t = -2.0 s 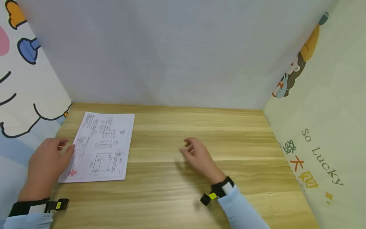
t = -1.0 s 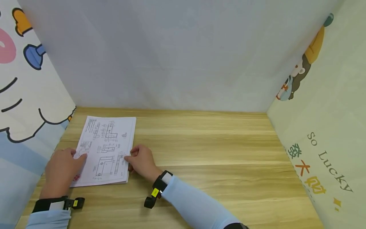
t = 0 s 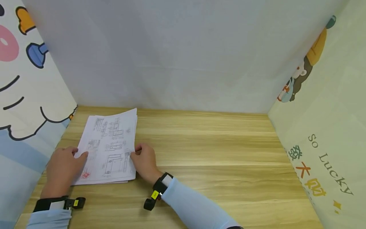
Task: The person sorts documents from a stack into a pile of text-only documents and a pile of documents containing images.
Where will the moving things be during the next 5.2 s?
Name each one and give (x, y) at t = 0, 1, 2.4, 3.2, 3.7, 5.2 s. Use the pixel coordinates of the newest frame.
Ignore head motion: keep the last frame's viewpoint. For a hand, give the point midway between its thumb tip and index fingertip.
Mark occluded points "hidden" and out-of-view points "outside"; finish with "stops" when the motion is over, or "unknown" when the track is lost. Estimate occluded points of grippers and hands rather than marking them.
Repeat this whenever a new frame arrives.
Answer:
technical drawing with red stamp: (108, 148) (137, 140) (214, 142) (218, 148) stops
left hand: (85, 151) (114, 140) (190, 142) (196, 146) (195, 150) (122, 131)
right hand: (134, 149) (161, 141) (231, 144) (233, 147) (233, 150) (179, 147)

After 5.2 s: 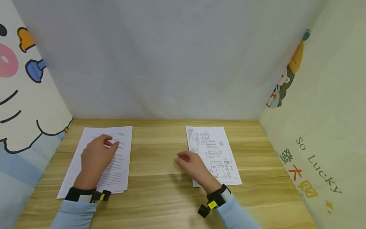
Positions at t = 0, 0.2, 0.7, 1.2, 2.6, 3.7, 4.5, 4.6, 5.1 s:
text-only document: (101, 160) (101, 160) (101, 160) (102, 160) (106, 158) (139, 152) (161, 151) (161, 151) (161, 157)
left hand: (117, 140) (95, 145) (81, 157) (83, 161) (89, 156) (122, 148) (144, 148) (144, 148) (144, 153)
right hand: (174, 154) (158, 158) (134, 164) (131, 165) (131, 162) (158, 153) (178, 153) (177, 154) (176, 158)

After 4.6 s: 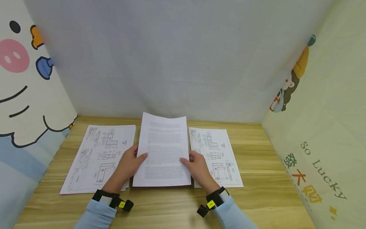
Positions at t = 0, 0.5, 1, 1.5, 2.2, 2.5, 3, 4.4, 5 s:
left hand: (146, 147) (146, 152) (145, 153) (143, 153) (125, 150) (95, 149) (80, 157) (81, 156) (78, 150)
right hand: (179, 154) (177, 158) (179, 162) (181, 161) (165, 159) (148, 161) (136, 160) (132, 161) (131, 162)

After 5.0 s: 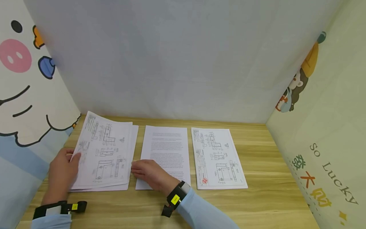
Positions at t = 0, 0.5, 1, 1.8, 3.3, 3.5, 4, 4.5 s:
technical drawing without stamp: (105, 153) (104, 150) (108, 149) (141, 149) (215, 146) (221, 146) (220, 154) (217, 157)
left hand: (81, 149) (79, 147) (85, 146) (123, 148) (193, 154) (197, 154) (198, 160) (197, 163)
right hand: (132, 162) (131, 160) (130, 158) (163, 153) (233, 154) (238, 154) (235, 158) (234, 159)

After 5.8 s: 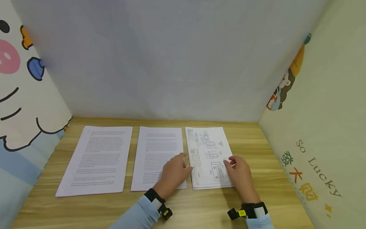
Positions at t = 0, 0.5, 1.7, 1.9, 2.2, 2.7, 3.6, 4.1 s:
text-only document: (99, 160) (99, 160) (98, 158) (97, 160) (96, 160) (93, 156) (107, 149) (127, 145)
left hand: (187, 160) (141, 157) (71, 161) (73, 162) (74, 161) (74, 158) (89, 149) (108, 146)
right hand: (222, 157) (181, 161) (126, 166) (127, 166) (127, 167) (124, 165) (134, 154) (154, 152)

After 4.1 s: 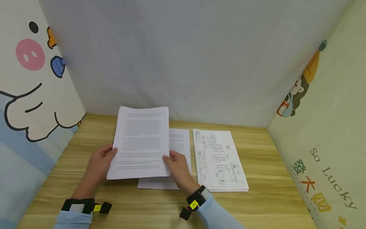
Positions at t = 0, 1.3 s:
text-only document: (141, 142) (167, 150)
left hand: (118, 143) (145, 150)
right hand: (162, 151) (184, 159)

